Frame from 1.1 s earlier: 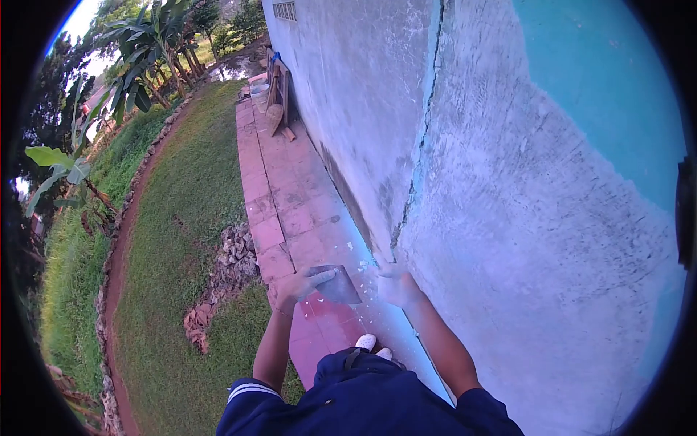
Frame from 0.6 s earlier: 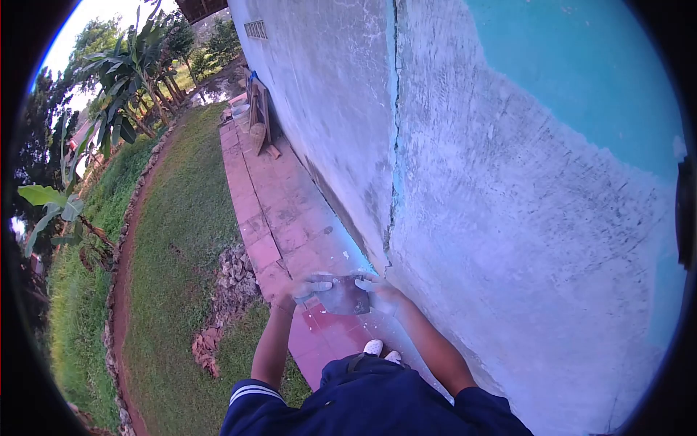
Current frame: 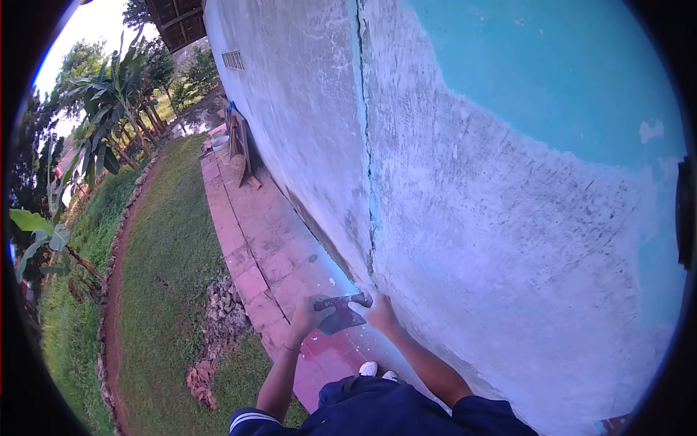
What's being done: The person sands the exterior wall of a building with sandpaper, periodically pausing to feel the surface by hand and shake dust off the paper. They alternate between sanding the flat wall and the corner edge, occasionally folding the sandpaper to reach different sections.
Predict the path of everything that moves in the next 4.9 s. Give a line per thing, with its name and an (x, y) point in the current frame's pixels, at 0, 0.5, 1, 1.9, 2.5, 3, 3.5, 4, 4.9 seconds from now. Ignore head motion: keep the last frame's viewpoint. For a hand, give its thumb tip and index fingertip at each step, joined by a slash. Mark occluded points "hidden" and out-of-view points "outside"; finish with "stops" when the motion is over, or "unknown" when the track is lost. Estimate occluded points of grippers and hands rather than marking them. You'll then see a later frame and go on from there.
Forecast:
folded sheet of sandpaper: (341, 313) (346, 317) (352, 328) (389, 163) (433, 87) (418, 45) (414, 26) (446, 84) (466, 116)
left hand: (333, 311)/(331, 304) (346, 315)/(347, 307) (339, 325)/(343, 311) (385, 160)/(391, 139) (471, 101)/(444, 67) (459, 65)/(436, 42) (447, 47)/(432, 36) (476, 98)/(456, 69) (487, 128)/(472, 93)
right hand: (354, 304)/(358, 286) (390, 308)/(387, 276) (369, 315)/(360, 306) (500, 273)/(517, 240) (622, 258)/(622, 249) (614, 279)/(613, 277) (609, 281)/(607, 282) (606, 284)/(603, 283) (602, 283)/(604, 283)

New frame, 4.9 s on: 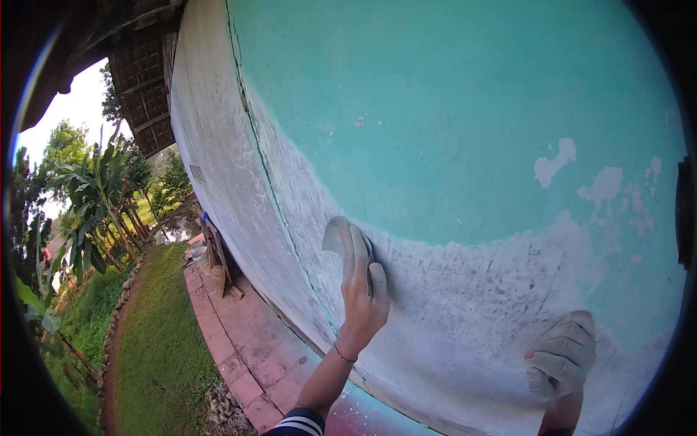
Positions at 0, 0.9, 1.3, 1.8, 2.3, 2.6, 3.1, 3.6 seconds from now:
folded sheet of sandpaper: (341, 239) (322, 197) (329, 214) (300, 169) (271, 120) (283, 143) (284, 149) (265, 123)
left hand: (365, 243)/(345, 211) (348, 217)/(336, 187) (353, 226)/(340, 196) (301, 142)/(299, 130) (286, 117)/(289, 116) (282, 117)/(286, 115) (292, 124)/(282, 114) (278, 101)/(274, 97)

